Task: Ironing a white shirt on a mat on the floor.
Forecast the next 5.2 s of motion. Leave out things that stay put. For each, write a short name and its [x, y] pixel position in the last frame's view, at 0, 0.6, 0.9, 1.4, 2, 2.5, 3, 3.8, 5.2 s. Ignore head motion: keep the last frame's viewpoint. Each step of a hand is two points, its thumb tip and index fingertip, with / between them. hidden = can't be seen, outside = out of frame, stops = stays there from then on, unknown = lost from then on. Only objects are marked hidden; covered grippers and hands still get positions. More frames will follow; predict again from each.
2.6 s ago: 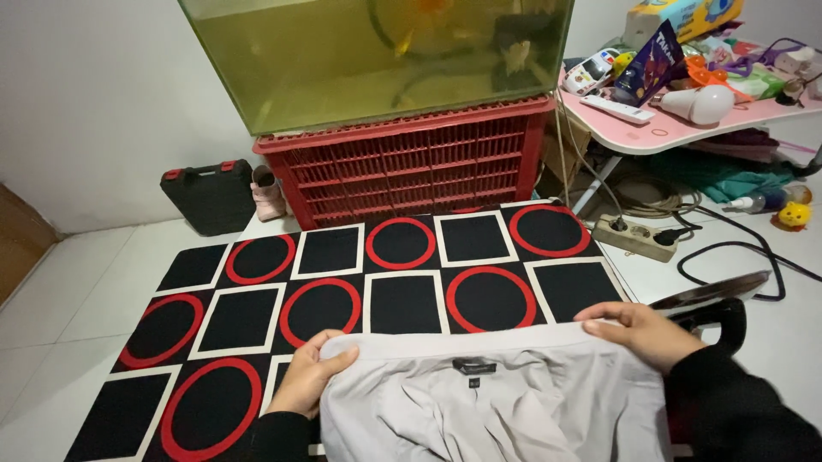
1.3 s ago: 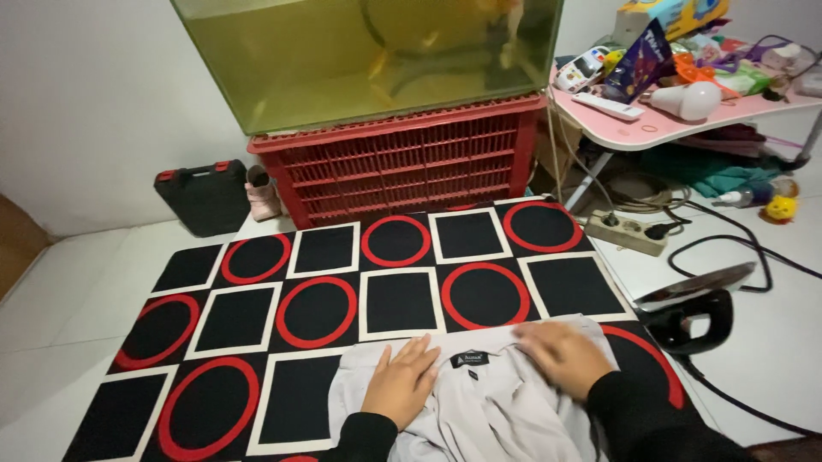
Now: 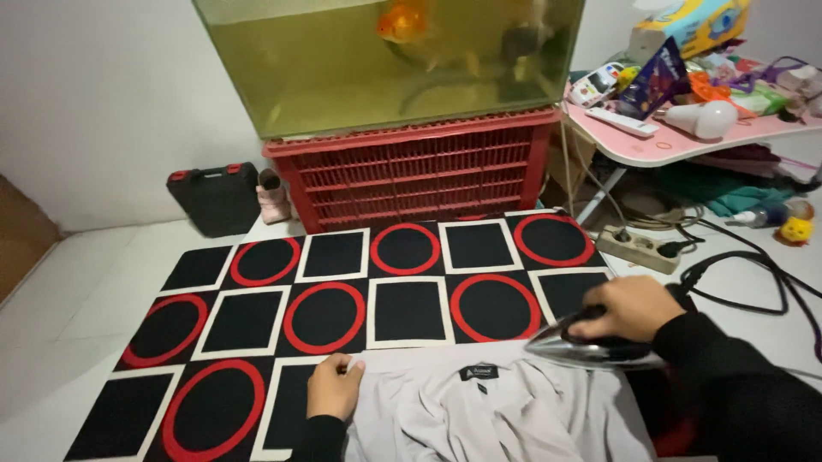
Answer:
white shirt: [495, 408] [446, 413] [428, 417] [428, 410] [447, 433] stops
black and chrome clothes iron: [601, 341] [497, 338] [460, 345] [460, 340] [406, 354] [481, 345] [576, 343] [411, 358] [495, 347]
left hand: [360, 362]/[348, 360] [357, 357]/[351, 359] [359, 356]/[353, 353] [366, 348]/[357, 355] [320, 357]/[310, 353] [355, 369]/[341, 364] [354, 372]/[344, 367] [316, 355]/[314, 350] [331, 359]/[328, 352]
right hand: [572, 325]/[594, 305] [481, 336]/[497, 310] [441, 341]/[463, 317] [440, 336]/[461, 313] [384, 353]/[410, 330] [457, 343]/[482, 320] [555, 336]/[581, 318] [388, 356]/[412, 330] [475, 347]/[495, 320]

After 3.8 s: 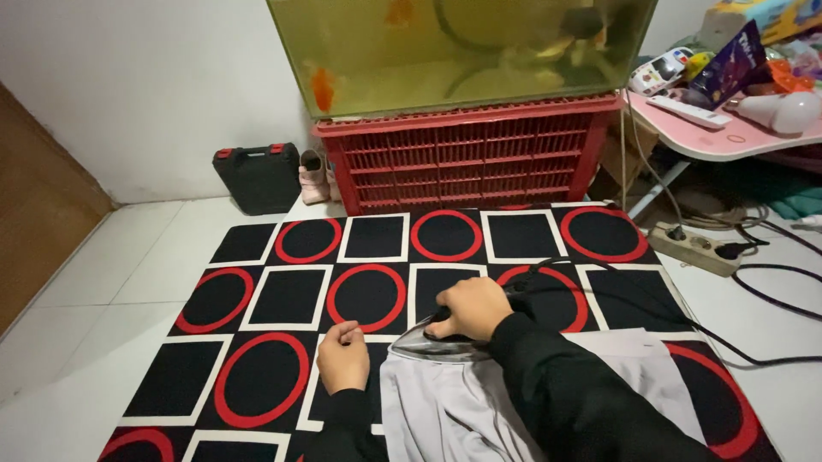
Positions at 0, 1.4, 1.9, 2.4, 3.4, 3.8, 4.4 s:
black and chrome clothes iron: [452, 339] [537, 336] [449, 342] [552, 335] [509, 339] [454, 346] [644, 341]
left hand: [356, 330]/[354, 325] [370, 335]/[367, 329] [366, 333]/[363, 327] [373, 337]/[370, 330] [366, 330]/[362, 326] [357, 330]/[355, 327] [397, 330]/[396, 325]
right hand: [429, 335]/[452, 313] [516, 333]/[536, 309] [430, 338]/[454, 319] [525, 331]/[552, 311] [484, 335]/[505, 313] [429, 344]/[454, 321] [611, 329]/[639, 315]

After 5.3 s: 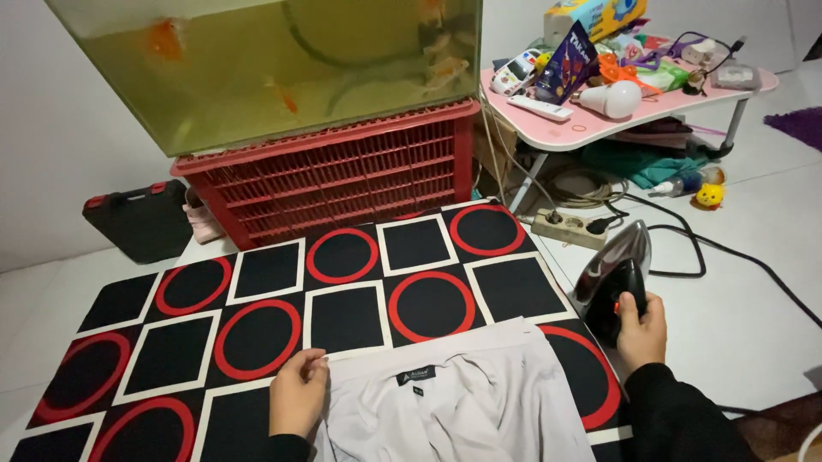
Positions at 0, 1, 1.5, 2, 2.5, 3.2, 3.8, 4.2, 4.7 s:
white shirt: [450, 403] [429, 404] [368, 413] [354, 413] [328, 417] [335, 415] [342, 416] [324, 408] [190, 446]
black and chrome clothes iron: [616, 282] [600, 298] stops
left hand: [322, 360]/[320, 356] [363, 361]/[359, 350] [338, 361]/[369, 361] [216, 378]/[263, 348] [101, 392]/[180, 343] [218, 378]/[282, 360] [132, 381]/[185, 341] [40, 398]/[103, 354] outside
right hand: [624, 295]/[628, 294] [513, 348]/[529, 335] outside outside outside [373, 429]/[366, 383] [425, 424]/[425, 411] [480, 362]/[484, 359] [495, 333]/[486, 320]

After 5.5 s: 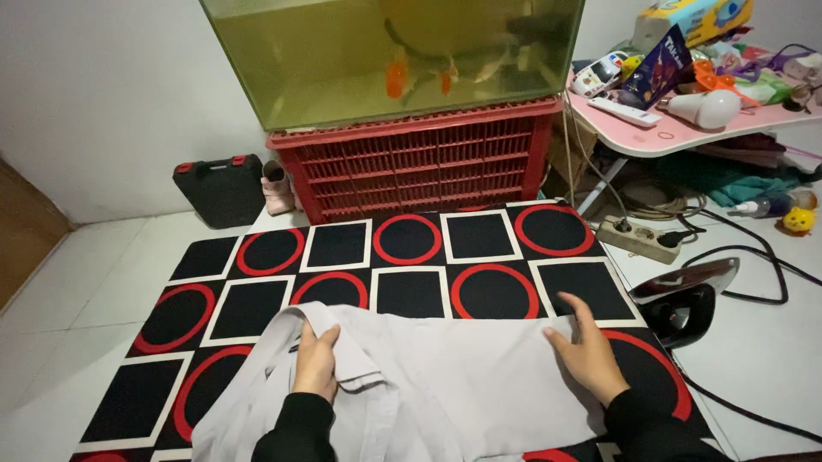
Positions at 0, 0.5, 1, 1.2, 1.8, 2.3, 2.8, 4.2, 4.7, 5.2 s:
white shirt: [405, 385] [406, 367] [408, 339] [411, 335] [391, 363] [388, 360] [397, 353] [405, 337] [399, 347] [399, 347]
left hand: [337, 327]/[326, 307] [349, 312]/[303, 281] [358, 276]/[319, 238] [365, 270]/[324, 233] [458, 449]/[464, 441] [449, 428]/[441, 432] [424, 352]/[413, 326] [467, 317]/[463, 294] [471, 303]/[457, 277] [511, 358]/[489, 313]
right hand: [550, 327]/[564, 308] [547, 317]/[548, 286] [560, 307]/[561, 277] [563, 306]/[564, 277] [533, 344]/[526, 325] [531, 372]/[526, 360] [558, 334]/[571, 316] [580, 319]/[596, 293] [519, 338]/[547, 302] [623, 322]/[636, 316]

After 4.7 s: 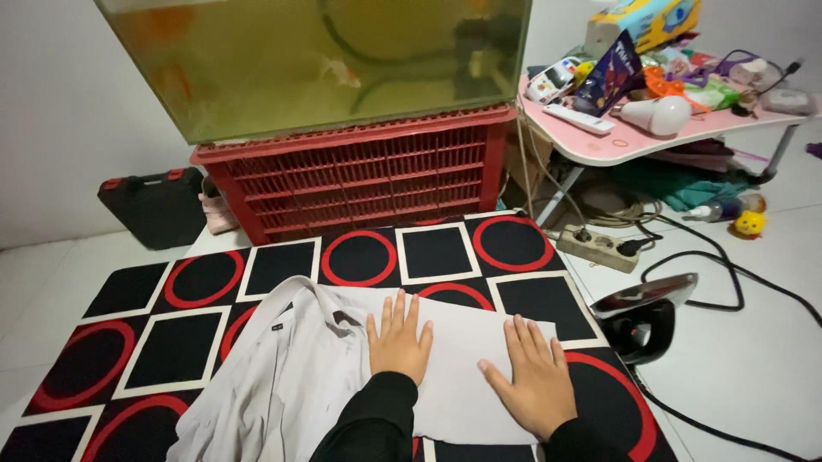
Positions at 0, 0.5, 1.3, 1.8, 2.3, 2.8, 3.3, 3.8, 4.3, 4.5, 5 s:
black and chrome clothes iron: [643, 318] [643, 318] [635, 286] [460, 406] [432, 338] [433, 421] [420, 358] [485, 342] [546, 381] [549, 428] [514, 365]
left hand: [430, 327]/[414, 297] [475, 390]/[450, 338] [389, 402]/[382, 369] [383, 404]/[366, 365] [389, 431]/[368, 367] [383, 432]/[369, 363] [384, 432]/[370, 363] [384, 430]/[368, 364] stops
right hand: [483, 367]/[513, 322] [594, 342]/[607, 334] [638, 292]/[650, 293] [443, 364]/[478, 380] [417, 292]/[438, 310] [419, 362]/[446, 387] [418, 308]/[431, 328] [486, 293]/[496, 310] [530, 332]/[545, 350] [530, 392]/[543, 396] [515, 318]/[529, 342]

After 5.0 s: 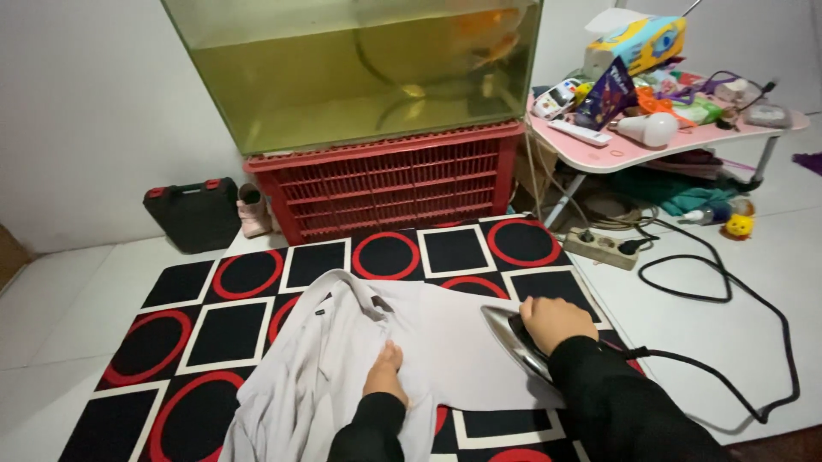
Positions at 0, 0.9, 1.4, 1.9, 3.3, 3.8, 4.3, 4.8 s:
black and chrome clothes iron: [527, 341] [454, 389] [449, 326] [545, 328] [457, 331] [440, 343] [476, 332] [569, 329]
left hand: [408, 402]/[397, 347] [396, 380]/[399, 345] [395, 384]/[400, 343] [402, 392]/[400, 345] [395, 386]/[396, 344] [393, 380]/[397, 343] [407, 393]/[398, 340] [409, 357]/[402, 321]
right hand: [527, 300]/[539, 322] [453, 343]/[466, 370] [448, 286]/[456, 307] [548, 281]/[559, 301] [455, 292]/[471, 310] [436, 304]/[447, 324] [473, 298]/[485, 314] [556, 291]/[588, 311]

